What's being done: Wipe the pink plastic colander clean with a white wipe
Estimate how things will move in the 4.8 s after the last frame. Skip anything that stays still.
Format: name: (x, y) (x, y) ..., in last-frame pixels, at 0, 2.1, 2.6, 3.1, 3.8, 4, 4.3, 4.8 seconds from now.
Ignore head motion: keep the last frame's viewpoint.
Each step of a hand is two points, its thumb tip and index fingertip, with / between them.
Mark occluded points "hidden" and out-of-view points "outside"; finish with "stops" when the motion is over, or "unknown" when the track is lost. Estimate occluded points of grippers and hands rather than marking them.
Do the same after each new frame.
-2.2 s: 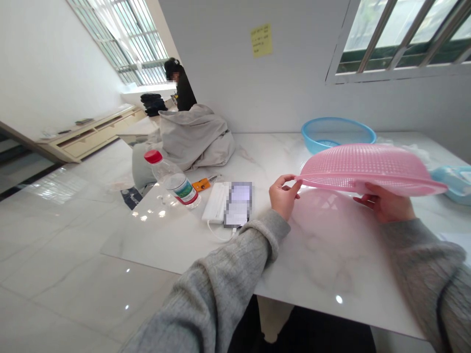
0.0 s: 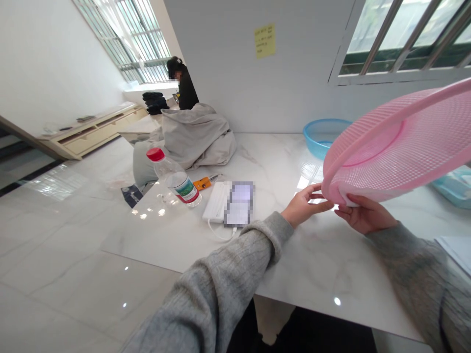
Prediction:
pink plastic colander: (394, 145) (351, 162) (352, 170) (354, 158) (380, 144) (382, 146) (382, 153) (383, 149)
white wipe: (348, 196) (342, 203) (348, 205) (354, 208) (349, 194) (360, 197) (365, 201) (358, 202)
right hand: (345, 195)/(339, 191) (326, 208)/(327, 217) (334, 210)/(323, 215) (338, 202)/(332, 208) (345, 188)/(341, 185) (341, 192)/(335, 188) (343, 195)/(331, 191) (339, 197)/(327, 199)

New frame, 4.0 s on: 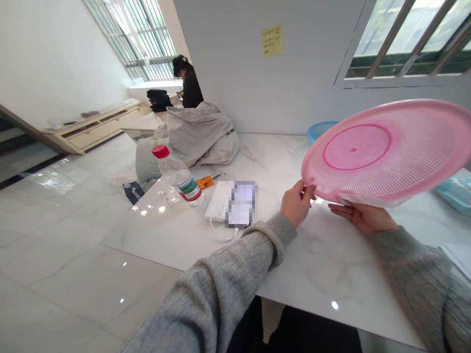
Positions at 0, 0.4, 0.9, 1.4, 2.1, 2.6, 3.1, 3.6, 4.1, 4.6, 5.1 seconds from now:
pink plastic colander: (386, 152) (385, 158) (386, 154) (378, 168) (380, 169) (383, 156) (347, 147) (356, 148) (357, 146) (328, 148) (323, 158)
white wipe: (362, 201) (367, 205) (360, 207) (369, 199) (369, 207) (370, 210) (366, 194) (354, 193) (358, 191) (389, 177) (384, 180)
left hand: (316, 185)/(315, 188) (315, 186)/(313, 194) (320, 189)/(315, 195) (302, 173)/(296, 170) (308, 178)/(306, 189) (327, 190)/(323, 207) (318, 187)/(318, 203) (315, 187)/(316, 204) stops
right hand: (344, 196)/(338, 192) (345, 199)/(334, 194) (341, 201)/(329, 202) (348, 191)/(341, 191) (345, 200)/(339, 205) (343, 201)/(335, 207) (345, 195)/(344, 194) (357, 194)/(350, 187) (355, 194)/(361, 197) (399, 191)/(401, 186) (406, 187)/(401, 175)

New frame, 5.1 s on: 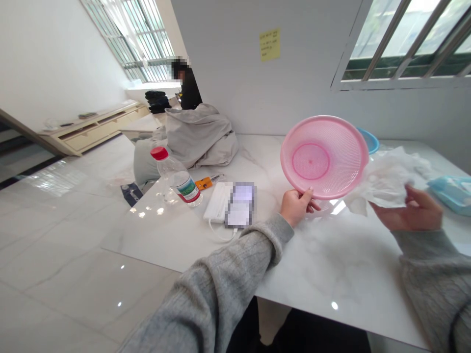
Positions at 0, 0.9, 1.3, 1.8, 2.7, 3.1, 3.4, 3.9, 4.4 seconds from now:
pink plastic colander: (325, 157) (308, 168) (304, 169) (309, 163) stops
white wipe: (384, 179) (382, 175) (378, 175) (364, 202) (342, 197) (331, 197) (334, 203) (332, 191) (337, 191)
left hand: (314, 186)/(315, 204) (314, 179)/(323, 207) (320, 182)/(332, 210) (341, 202)/(341, 198) (326, 187)/(335, 190) (324, 187)/(324, 199) (326, 195)/(327, 205) (305, 188)/(315, 180) (314, 192)/(329, 189)
right hand: (407, 186)/(402, 174) (393, 187)/(392, 179) (390, 189)/(386, 183) (377, 200)/(367, 194) (352, 198)/(353, 178) (341, 202)/(339, 181) (342, 202)/(339, 183) (357, 194)/(353, 182) (360, 194)/(349, 182)

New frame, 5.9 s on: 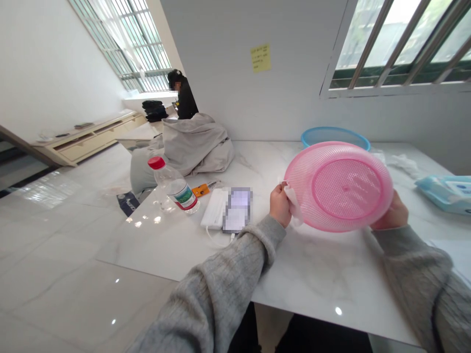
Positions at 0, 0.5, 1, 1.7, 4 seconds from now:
pink plastic colander: (339, 186) (341, 189) (341, 191) (341, 208) (339, 236)
white wipe: (292, 201) (299, 199) (301, 206) (294, 212) (300, 198)
left hand: (292, 180)/(292, 185) (304, 185)/(306, 189) (301, 184)/(298, 189) (292, 177)/(292, 192) (307, 188)/(311, 195)

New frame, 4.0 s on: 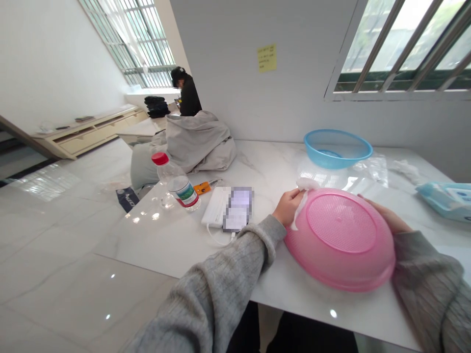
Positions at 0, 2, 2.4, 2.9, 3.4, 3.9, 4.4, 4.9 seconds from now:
pink plastic colander: (341, 238) (332, 192) (329, 190) (327, 188) (318, 185) (326, 190) (326, 195) (331, 191)
white wipe: (302, 199) (330, 205) (315, 193) (321, 195) (315, 193) (316, 192) (310, 187) (314, 190)
left hand: (309, 189)/(313, 197) (334, 218)/(346, 205) (320, 204)/(327, 187) (324, 206)/(331, 190) (318, 201)/(323, 185) (321, 202)/(325, 191) (314, 195)/(316, 183) (318, 199)/(321, 189)
right hand: (358, 195)/(346, 202) (365, 191)/(354, 182) (353, 200)/(344, 193) (351, 197)/(336, 191) (343, 205)/(333, 202) (373, 190)/(363, 188) (339, 228)/(327, 214) (369, 192)/(366, 186)

